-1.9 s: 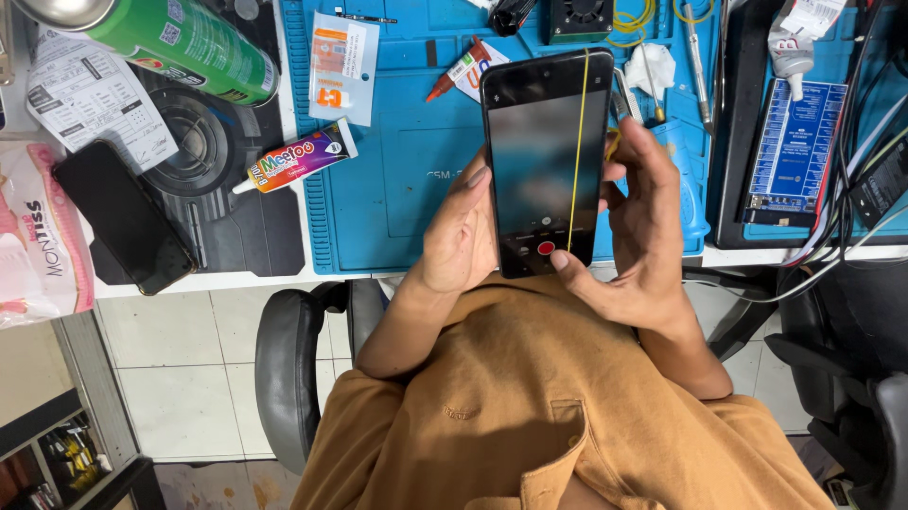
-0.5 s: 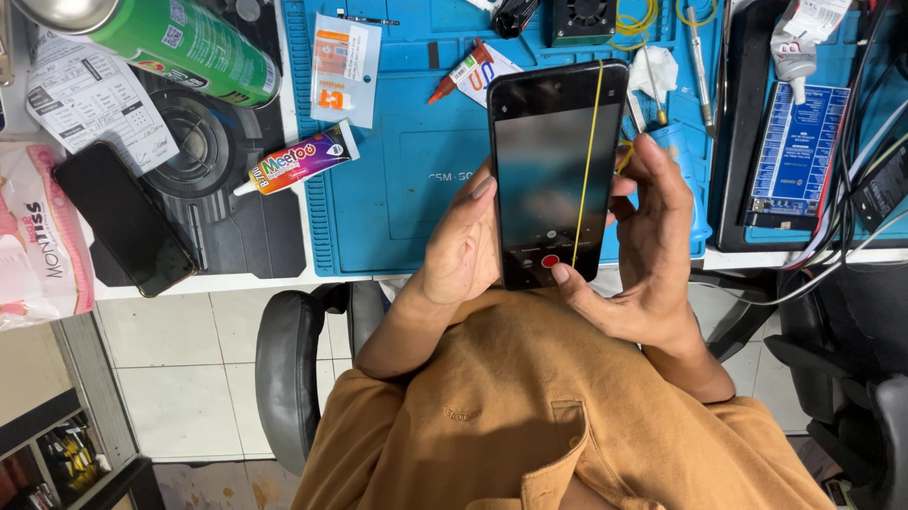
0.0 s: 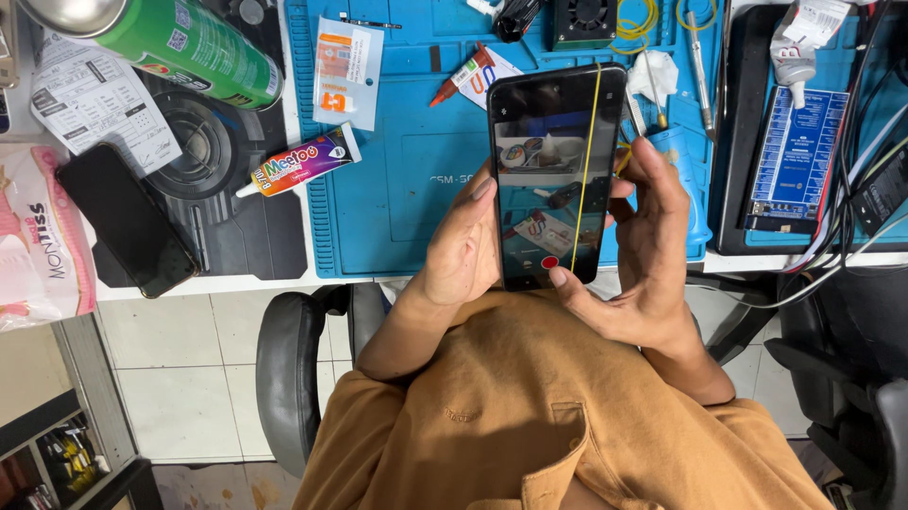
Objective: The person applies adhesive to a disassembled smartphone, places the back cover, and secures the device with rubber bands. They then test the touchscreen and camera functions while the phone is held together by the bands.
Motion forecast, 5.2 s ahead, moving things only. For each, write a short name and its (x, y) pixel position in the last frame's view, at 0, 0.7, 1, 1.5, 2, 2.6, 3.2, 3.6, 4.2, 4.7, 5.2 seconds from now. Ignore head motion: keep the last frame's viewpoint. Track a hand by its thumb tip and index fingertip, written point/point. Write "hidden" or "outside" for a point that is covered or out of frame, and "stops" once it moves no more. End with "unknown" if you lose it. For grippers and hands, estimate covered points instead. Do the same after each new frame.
smartphone with white back and a yellow band around it: (555, 177) (620, 234) (648, 249) (668, 262) (681, 275) (684, 298) (670, 297) (679, 302) (697, 316) (699, 319) (694, 303)
loose yellow rubber band: (623, 159) hidden hidden hidden hidden (709, 116) (589, 79) (537, 132) (547, 147) (546, 148) (531, 145)
left hand: (492, 176)/(565, 150) (506, 237)/(627, 208) (506, 259)/(694, 224) (522, 266)/(707, 222) (475, 290)/(652, 241) (462, 306)/(628, 262) (555, 295)/(726, 239) (553, 283)/(730, 224) (608, 312)/(739, 294) (612, 298)/(769, 316) (577, 292)/(749, 261)
right hand: (551, 271)/(645, 154) (764, 250)/(729, 122) (700, 282)/(706, 138) (637, 308)/(677, 154) (818, 337)/(760, 135) (805, 372)/(801, 112) (752, 313)/(654, 113) (816, 373)/(584, 183) (817, 384)/(606, 205) (812, 397)/(600, 216) (824, 359)/(575, 194)

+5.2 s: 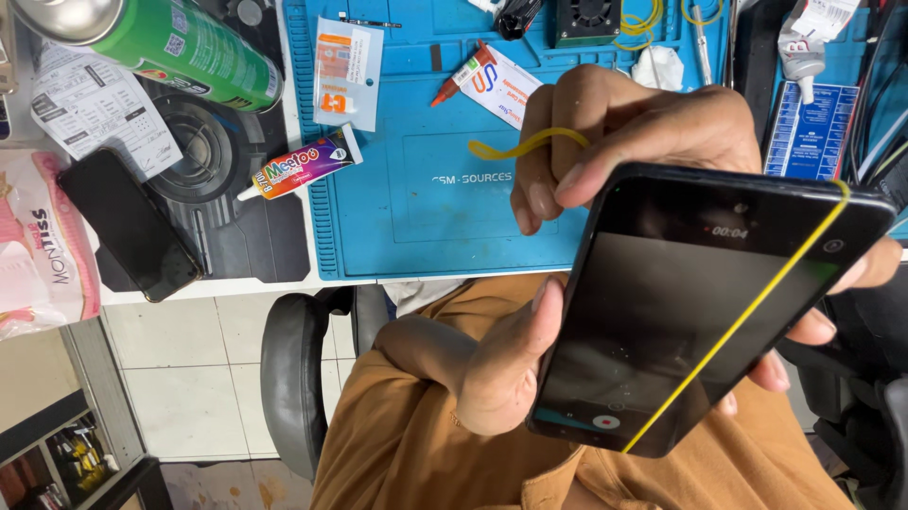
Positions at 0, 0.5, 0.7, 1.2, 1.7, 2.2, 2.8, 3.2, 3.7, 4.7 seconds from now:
smartphone with white back and a yellow band around it: (695, 305) (639, 262) (593, 184) (582, 146) (565, 138) (552, 117) (528, 98) (527, 94) (528, 96) (533, 101)
loose yellow rubber band: (528, 144) (510, 35) (573, 50) (686, 78) (717, 77) (683, 60) hidden hidden hidden (616, 82)
left hand: (576, 294)/(752, 260) (499, 223)/(700, 219) (477, 169)/(643, 179) (493, 135)/(612, 135) (483, 128)/(593, 134) (476, 109)/(586, 97) (462, 87)/(558, 74) (460, 86)/(560, 74) (461, 87)/(560, 78) (467, 95)/(557, 70)
right hand: (828, 362)/(573, 194) (772, 282)/(550, 132) (695, 278)/(628, 72) (571, 253)/(678, 96) (612, 225)/(703, 90) (582, 191)/(673, 76) (521, 187)/(637, 61) (535, 175)/(638, 57) (522, 181)/(640, 56) (541, 120)/(629, 20)

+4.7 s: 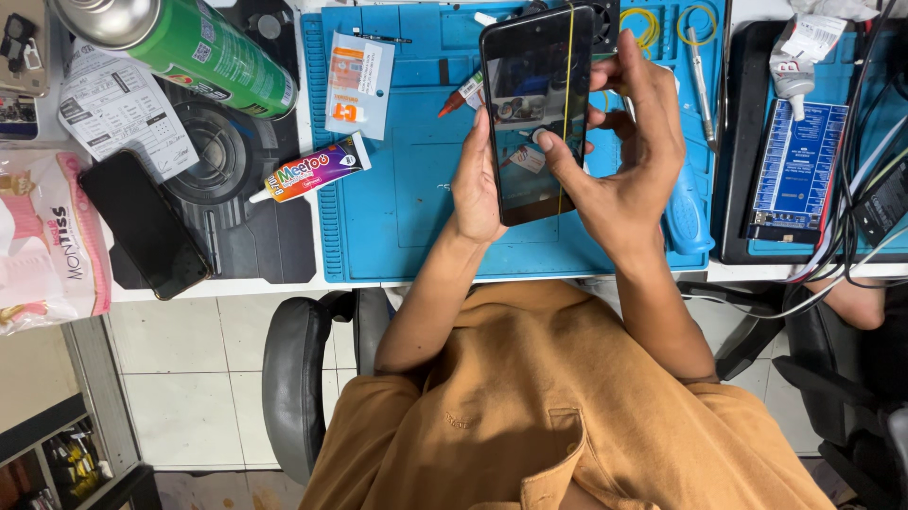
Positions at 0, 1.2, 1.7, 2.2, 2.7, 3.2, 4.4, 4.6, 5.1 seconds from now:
smartphone with white back and a yellow band around it: (536, 116) (526, 147) (529, 158) (501, 161) (291, 343) (354, 310) (524, 181) (522, 188) (526, 197)
loose yellow rubber band: (613, 99) hidden hidden (667, 143) (650, 136) hidden hidden hidden hidden
left hand: (475, 110)/(559, 88) (445, 102)/(582, 91) (450, 119)/(576, 121) (409, 98)/(563, 74) (289, 235)/(471, 181) (311, 201)/(468, 150) (467, 60)/(575, 90) (449, 57)/(581, 93) (456, 74)/(588, 101)
right hand: (544, 134)/(625, 44) (565, 202)/(662, 103) (563, 208)/(658, 112) (643, 231)/(696, 102) (631, 206)/(674, 105) (628, 209)/(632, 129) (603, 252)/(554, 187) (605, 263)/(554, 195) (613, 273)/(555, 199)

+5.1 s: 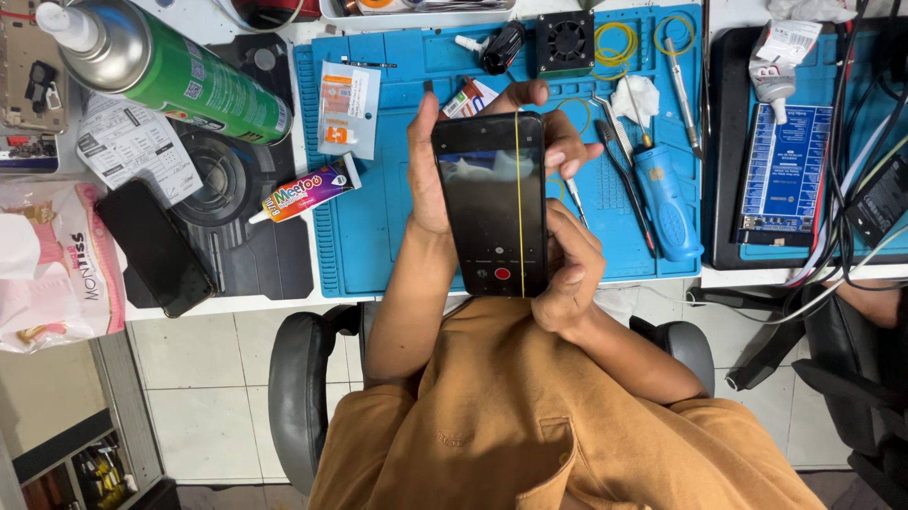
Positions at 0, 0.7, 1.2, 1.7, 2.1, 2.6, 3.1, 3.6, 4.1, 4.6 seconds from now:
smartphone with white back and a yellow band around it: (495, 205) (503, 207) (530, 198) (523, 195) (522, 196) (537, 190) (538, 189) (533, 188) (523, 191) (544, 170)
left hand: (418, 94)/(542, 111) (430, 104)/(537, 122) (493, 103)/(507, 92) (531, 144)/(509, 109) (530, 134)/(505, 115) (543, 205)/(499, 81) (520, 183)/(490, 104) (557, 187)/(490, 90) (546, 156)/(489, 117) (536, 266)/(476, 110)
right hand: (582, 275)/(531, 205) (595, 273)/(535, 209) (601, 258)/(554, 196) (598, 257)/(555, 200) (597, 258)/(554, 199) (630, 250)/(559, 196) (638, 246)/(561, 195) (630, 244)/(560, 190) (613, 258)/(555, 190) (654, 212)/(568, 182)

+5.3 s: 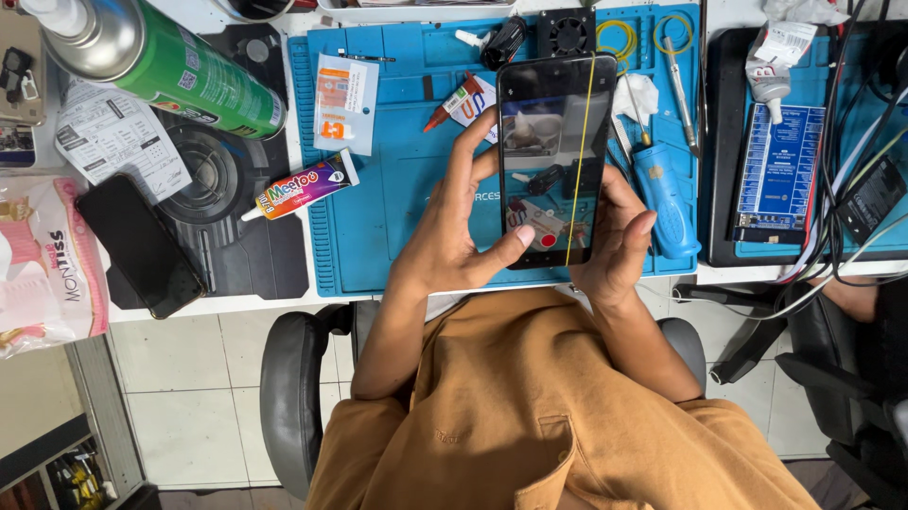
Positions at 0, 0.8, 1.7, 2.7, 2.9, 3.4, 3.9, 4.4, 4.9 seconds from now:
smartphone with white back and a yellow band around it: (553, 162) (539, 132) (548, 131) (550, 133) (551, 132) (544, 139) (536, 144) (506, 182) (504, 184)
left hand: (530, 230)/(485, 120) (519, 203)/(469, 92) (532, 224)/(473, 100) (505, 248)/(472, 100) (510, 244)/(472, 99) (526, 200)/(470, 94) (495, 171)/(468, 93) (414, 118)/(546, 97) (415, 115)/(525, 83)
right hand: (658, 221)/(571, 170) (640, 162)/(566, 137) (632, 182)/(575, 139) (639, 180)/(576, 142) (640, 182)/(577, 142) (632, 187)/(569, 145) (623, 193)/(564, 155) (611, 233)/(544, 184) (612, 232)/(545, 187)

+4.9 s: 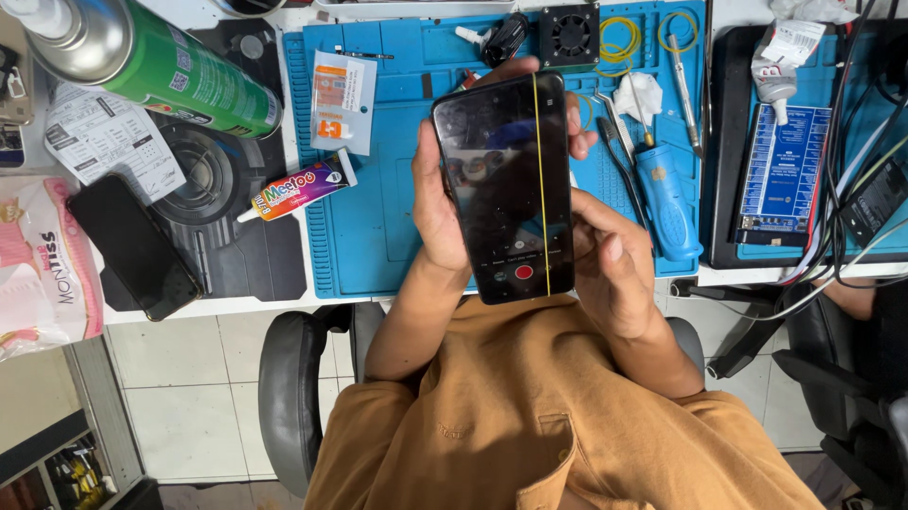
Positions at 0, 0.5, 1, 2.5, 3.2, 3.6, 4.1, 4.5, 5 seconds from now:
smartphone with white back and a yellow band around it: (508, 188) (504, 180) (506, 181) (504, 189) (523, 164) (264, 385) (465, 183) (505, 146) (502, 117)
loose yellow rubber band: hidden hidden hidden hidden (606, 205) (701, 278) (700, 234) (689, 188) (617, 200)
left hand: (417, 118)/(531, 86) (410, 109)/(522, 72) (414, 119)/(525, 73) (399, 117)/(530, 80) (549, 219)/(440, 67) (230, 299)/(373, 225) (388, 160)/(483, 126) (436, 118)/(515, 100) (470, 133)/(423, 68)
right hand: (617, 239)/(548, 190) (622, 230)/(554, 189) (572, 232)/(564, 191) (583, 255)/(563, 204) (603, 297)/(580, 212) (684, 405)/(674, 311) (646, 321)/(656, 263) (585, 259)/(627, 220) (594, 197)/(609, 158)

